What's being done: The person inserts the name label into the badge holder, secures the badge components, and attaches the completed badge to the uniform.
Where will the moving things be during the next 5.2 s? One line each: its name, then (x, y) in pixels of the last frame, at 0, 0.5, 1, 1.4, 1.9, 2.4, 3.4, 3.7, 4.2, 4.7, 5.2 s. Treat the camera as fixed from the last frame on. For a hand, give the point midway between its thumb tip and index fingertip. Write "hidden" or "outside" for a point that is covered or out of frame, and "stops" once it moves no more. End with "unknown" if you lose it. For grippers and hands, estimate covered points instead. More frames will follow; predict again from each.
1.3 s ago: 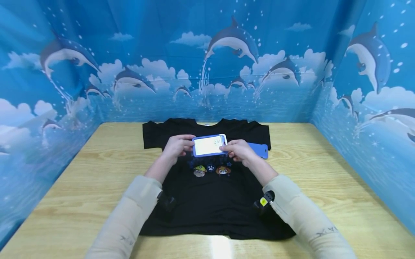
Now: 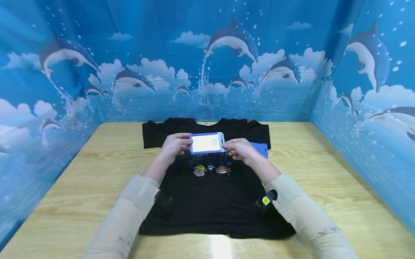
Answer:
blue badge back cover: (257, 149) (257, 149) (257, 149) (254, 149) (254, 149) (254, 149) (261, 147) (260, 144) (249, 143) (237, 146) (229, 147)
right hand: (222, 145) (243, 137) (262, 140) (267, 142) (267, 147) (266, 150) (271, 146) (271, 143) (262, 142) (250, 143) (243, 144)

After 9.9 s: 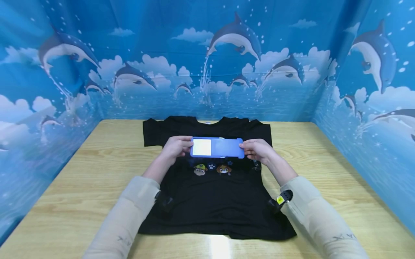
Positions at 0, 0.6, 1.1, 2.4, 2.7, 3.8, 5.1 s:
blue badge back cover: (228, 147) (227, 147) (226, 147) (224, 147) (222, 147) (219, 148) (218, 148)

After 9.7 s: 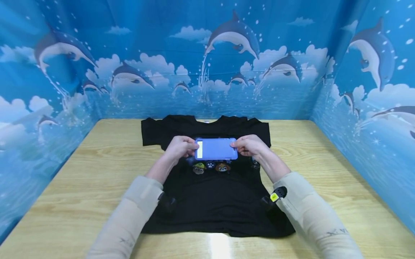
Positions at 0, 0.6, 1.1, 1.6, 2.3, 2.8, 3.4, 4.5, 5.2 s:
blue badge holder frame: (213, 149) (214, 150) (213, 149) (212, 149) (213, 151) (214, 149) (214, 149) (214, 150) (211, 141)
blue badge back cover: (220, 149) (218, 150) (217, 149) (216, 150) (215, 151) (214, 149) (215, 149) (215, 150) (212, 141)
left hand: (197, 145) (198, 146) (197, 145) (196, 144) (197, 146) (197, 145) (197, 144) (198, 145) (195, 137)

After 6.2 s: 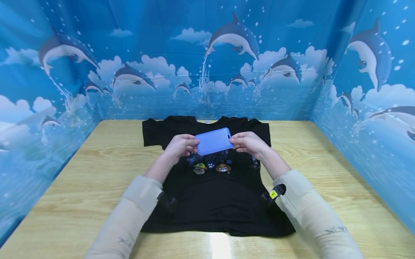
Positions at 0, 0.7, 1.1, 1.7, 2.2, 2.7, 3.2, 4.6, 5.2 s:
blue badge holder frame: (213, 142) (216, 150) (217, 151) (216, 153) (215, 152) (215, 149) (211, 151) stops
blue badge back cover: (214, 142) (217, 150) (217, 151) (216, 153) (216, 152) (216, 149) (212, 151) stops
left hand: (199, 141) (203, 150) (205, 153) (206, 153) (206, 151) (202, 147) (197, 147) stops
right hand: (229, 141) (229, 144) (230, 142) (228, 143) (228, 144) (232, 144) (250, 145) (257, 160) (258, 158)

